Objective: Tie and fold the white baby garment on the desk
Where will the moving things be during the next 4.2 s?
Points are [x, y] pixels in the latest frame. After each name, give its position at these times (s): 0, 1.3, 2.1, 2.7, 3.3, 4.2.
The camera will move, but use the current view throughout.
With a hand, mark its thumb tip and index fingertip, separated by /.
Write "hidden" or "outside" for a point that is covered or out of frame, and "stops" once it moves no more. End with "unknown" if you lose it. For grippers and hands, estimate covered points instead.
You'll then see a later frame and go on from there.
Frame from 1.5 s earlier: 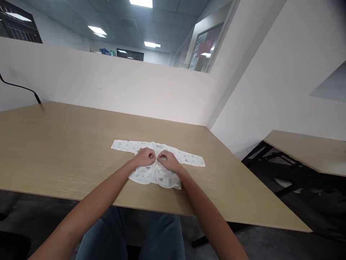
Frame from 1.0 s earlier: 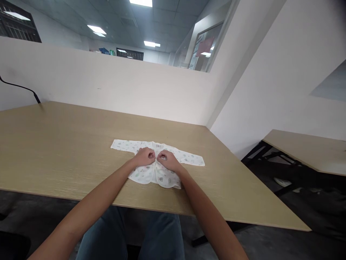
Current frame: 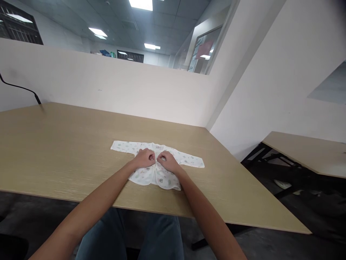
left hand: [153, 160]/[153, 161] [154, 159]/[153, 161] [154, 159]/[154, 161] [154, 159]/[154, 161] [154, 158]/[155, 158] [156, 171]/[152, 168]
right hand: [159, 159]/[159, 160] [160, 153]/[165, 160] [158, 159]/[157, 160] [159, 159]/[157, 161] [160, 157]/[160, 159] [158, 167]/[156, 169]

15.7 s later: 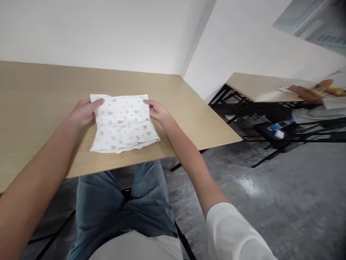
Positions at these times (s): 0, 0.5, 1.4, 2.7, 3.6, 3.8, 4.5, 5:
white patterned baby garment: [124, 124] [128, 138] [119, 96] hidden [120, 170] [123, 178] [125, 180] [123, 185]
left hand: [105, 99]/[104, 100] [94, 103]/[101, 114] [103, 104]/[103, 99] unknown
right hand: [141, 101]/[142, 100] [153, 101]/[154, 110] [139, 103]/[141, 103] unknown

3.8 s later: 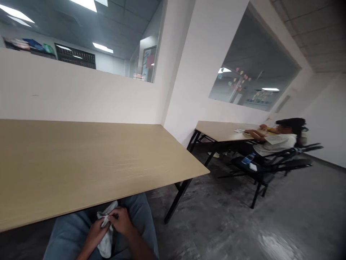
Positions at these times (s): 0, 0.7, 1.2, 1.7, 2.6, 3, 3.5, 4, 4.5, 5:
white patterned baby garment: [106, 230] [108, 233] [105, 238] [104, 240] [104, 236] [101, 240] [101, 240] [104, 240] [107, 233] [106, 239]
left hand: [110, 222]/[111, 221] [105, 229]/[109, 227] [110, 224]/[109, 226] [108, 223]/[108, 226] [104, 222]/[105, 224] [104, 219]/[105, 222] [107, 219]/[105, 225] [109, 219]/[107, 228] [105, 231]/[106, 231] [106, 231]/[110, 232]

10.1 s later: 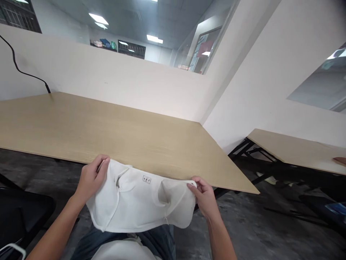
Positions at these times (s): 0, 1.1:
white patterned baby garment: [142, 201] [156, 150]
left hand: [109, 161]/[109, 163] [132, 131]/[131, 134]
right hand: [187, 181]/[190, 182] [176, 140]/[177, 142]

